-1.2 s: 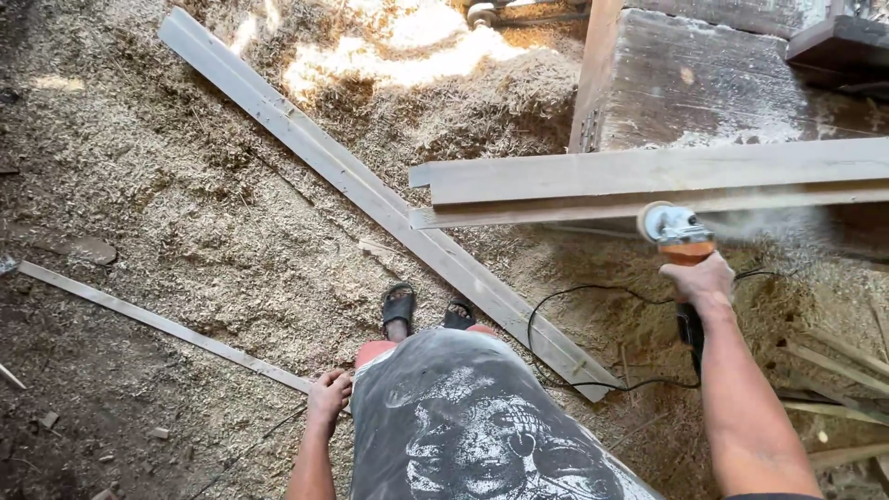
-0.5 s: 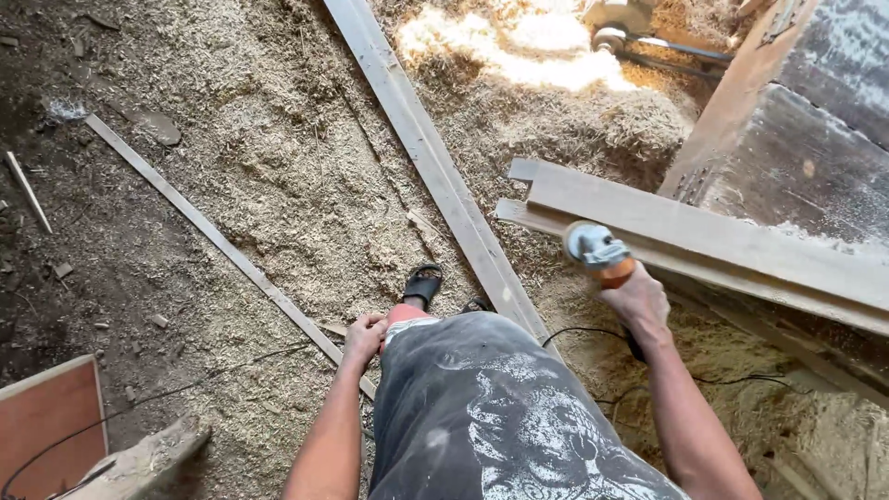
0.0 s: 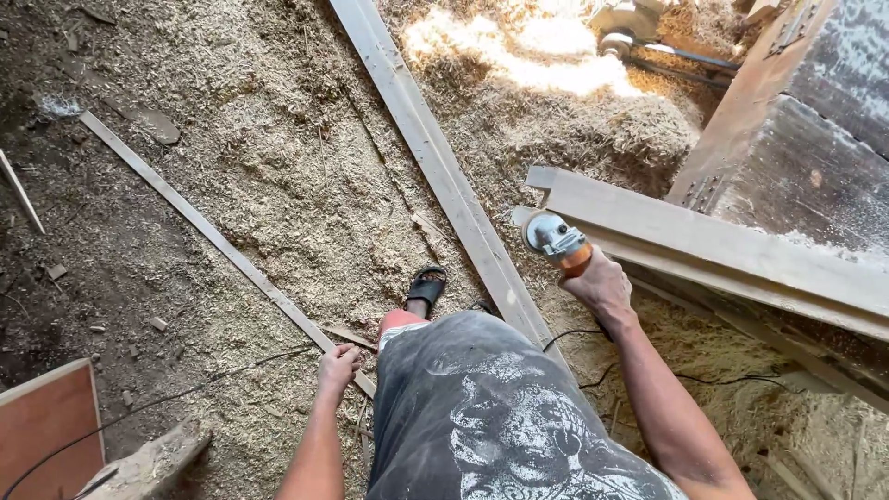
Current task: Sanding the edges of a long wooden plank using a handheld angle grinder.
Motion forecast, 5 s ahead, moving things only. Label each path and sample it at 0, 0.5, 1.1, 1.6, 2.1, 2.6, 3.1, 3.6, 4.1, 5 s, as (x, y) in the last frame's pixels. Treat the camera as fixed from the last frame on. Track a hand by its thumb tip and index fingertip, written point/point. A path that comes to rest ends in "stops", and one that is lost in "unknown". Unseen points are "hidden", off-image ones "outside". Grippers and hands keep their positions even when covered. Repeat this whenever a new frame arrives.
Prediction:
orange and black corded angle grinder: (575, 258) (616, 289) (631, 305) (583, 270) (684, 280) (879, 346) (783, 293) (656, 239) (744, 245) outside
left hand: (359, 347)/(357, 344) (372, 324)/(371, 323) (364, 323)/(365, 319) (462, 205)/(466, 213) (535, 216)/(505, 188) (560, 233)/(521, 190) (557, 246)/(529, 211) (459, 447)/(461, 437) (474, 408)/(476, 389) (583, 382)/(571, 372)
right hand: (563, 283)/(585, 253) (598, 304)/(623, 288) (609, 320)/(638, 306) (580, 290)/(595, 266) (679, 295)/(696, 283) (848, 349)/(870, 352) (767, 312)/(788, 293) (655, 261)/(671, 244) (734, 268)/(747, 246) outside

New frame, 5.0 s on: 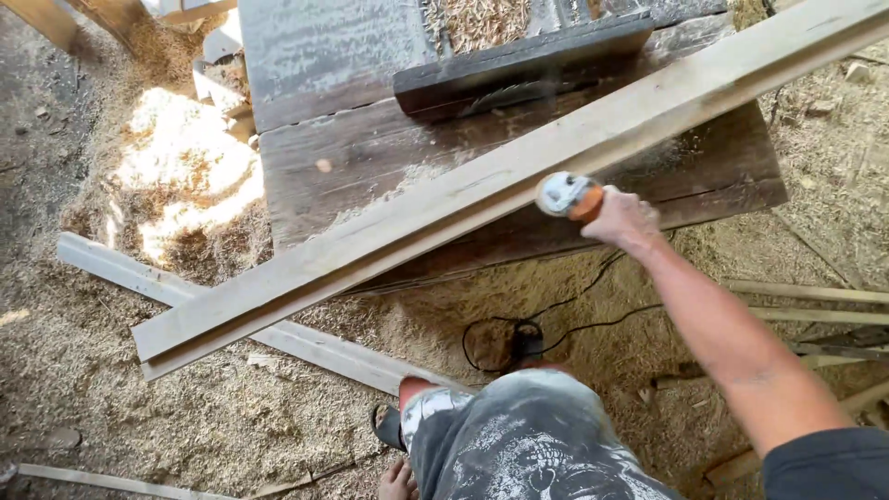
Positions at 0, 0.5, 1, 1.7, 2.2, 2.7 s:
orange and black corded angle grinder: (589, 204) (693, 159) (529, 227) (411, 294) (548, 213) (712, 153)
left hand: (408, 453)/(406, 445) (351, 413)/(333, 412) (343, 312)/(290, 301) (332, 330)/(298, 312) (396, 252)/(335, 273) (414, 247)/(345, 267)
right hand: (586, 232)/(602, 204) (666, 178)/(705, 169) (527, 253)/(539, 222) (421, 316)/(416, 285) (554, 241)/(558, 209) (684, 178)/(716, 162)

